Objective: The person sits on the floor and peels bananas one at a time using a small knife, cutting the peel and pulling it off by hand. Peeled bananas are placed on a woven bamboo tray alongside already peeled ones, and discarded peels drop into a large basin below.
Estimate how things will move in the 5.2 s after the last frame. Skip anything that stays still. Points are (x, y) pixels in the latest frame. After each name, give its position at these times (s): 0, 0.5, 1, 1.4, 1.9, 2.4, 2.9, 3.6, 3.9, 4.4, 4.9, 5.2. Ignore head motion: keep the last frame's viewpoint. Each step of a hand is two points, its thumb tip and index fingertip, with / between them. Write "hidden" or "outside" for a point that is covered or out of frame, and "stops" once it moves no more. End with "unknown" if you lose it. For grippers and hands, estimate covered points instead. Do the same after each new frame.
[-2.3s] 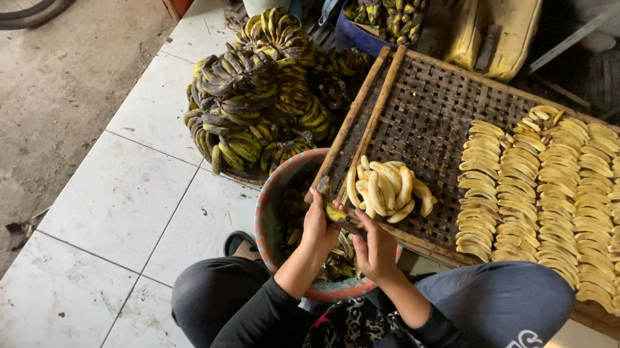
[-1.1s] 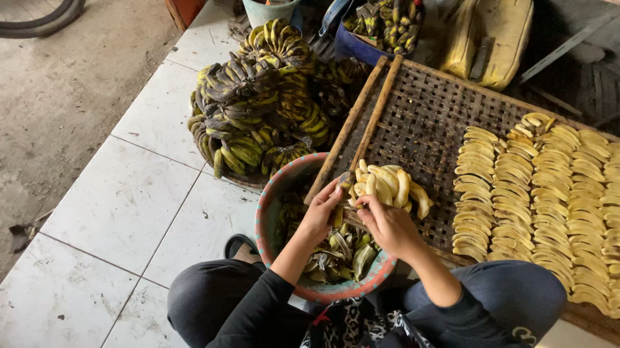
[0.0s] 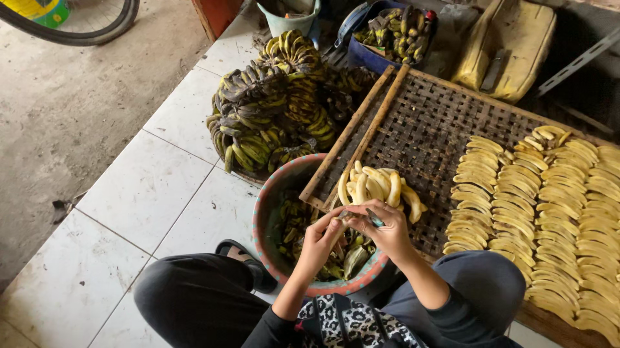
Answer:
small knife with teal handle: (370, 217) (371, 215) (383, 200) (392, 212) (338, 226) (366, 209) (390, 218) (380, 213) (391, 227) (386, 244) (389, 246) hidden
banana: (341, 222) (342, 218) (346, 217) (332, 204) (288, 203) (337, 227) (371, 213) (358, 218) (357, 208) (359, 208) (364, 218) (368, 225)
green-yellow banana peel: hidden hidden hidden (359, 208) (271, 197) (318, 214) (299, 218) hidden hidden hidden hidden hidden
left hand: (338, 221)/(346, 209) (336, 211)/(344, 202) (337, 209)/(348, 211) (323, 197)/(336, 190) (275, 189)/(288, 188) (329, 209)/(331, 207) (306, 207)/(305, 200) (349, 204)/(339, 184) (334, 189)/(345, 181) (330, 186)/(342, 184) (335, 192)/(347, 192) (340, 195)/(352, 197)
right hand: (350, 222)/(351, 208) (348, 212)/(348, 202) (367, 198)/(362, 199) (388, 200)/(382, 203) (325, 242)/(324, 223) (345, 214)/(348, 213) (375, 203)/(374, 209) (368, 218)/(370, 213) (384, 228)/(377, 226) (391, 252)/(388, 228) (388, 250)/(384, 228) (389, 243)/(384, 222)

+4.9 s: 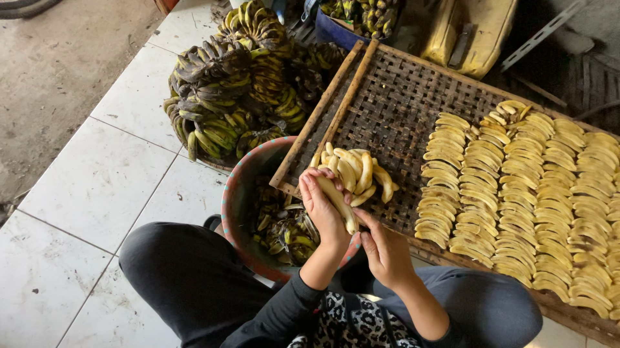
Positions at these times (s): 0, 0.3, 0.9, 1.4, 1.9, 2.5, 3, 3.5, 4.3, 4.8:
small knife with teal handle: (363, 227) hidden hidden hidden (397, 178) (395, 209) (401, 216) (425, 187) (478, 125) (462, 125)
banana: (337, 201) (341, 208) (354, 210) (359, 215) (364, 218) (381, 222) (382, 230) (405, 183) (457, 121) (452, 122)
lengthwise banana slice: hidden hidden hidden hidden hidden hidden hidden hidden (383, 139) (400, 145)
left hand: (306, 176)/(319, 175) (311, 179)/(324, 181) (329, 180)/(342, 182) (343, 187)/(354, 187) (353, 190)/(375, 184) (376, 211)/(374, 210) (386, 228)/(376, 215) (398, 190)/(390, 184) (375, 154)/(371, 145) (394, 139)/(401, 143)
right hand: (363, 231)/(358, 210) (363, 225)/(357, 204) (364, 208)/(358, 188) (368, 205)/(365, 189) (404, 184)/(415, 165) (374, 210)/(379, 208) (382, 221)/(384, 217) (411, 201)/(417, 185) (460, 121)/(461, 114) (447, 121)/(451, 119)

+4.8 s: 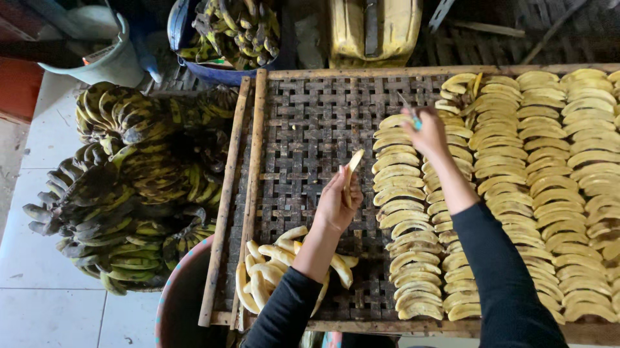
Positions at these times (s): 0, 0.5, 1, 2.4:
small knife with teal handle: (413, 114) (382, 129) (401, 99) (370, 234)
lengthwise banana slice: (350, 176) (376, 147) (396, 113) (406, 109)
whole peeled banana: (339, 266) (339, 266) (347, 259) (329, 185)
left hand: (342, 167)/(352, 165) (370, 225)/(348, 199) (323, 269)/(340, 250) (272, 197)/(282, 179)
right hand: (394, 117)/(398, 111) (370, 140)/(374, 146) (389, 104)/(391, 104) (380, 239)/(368, 212)

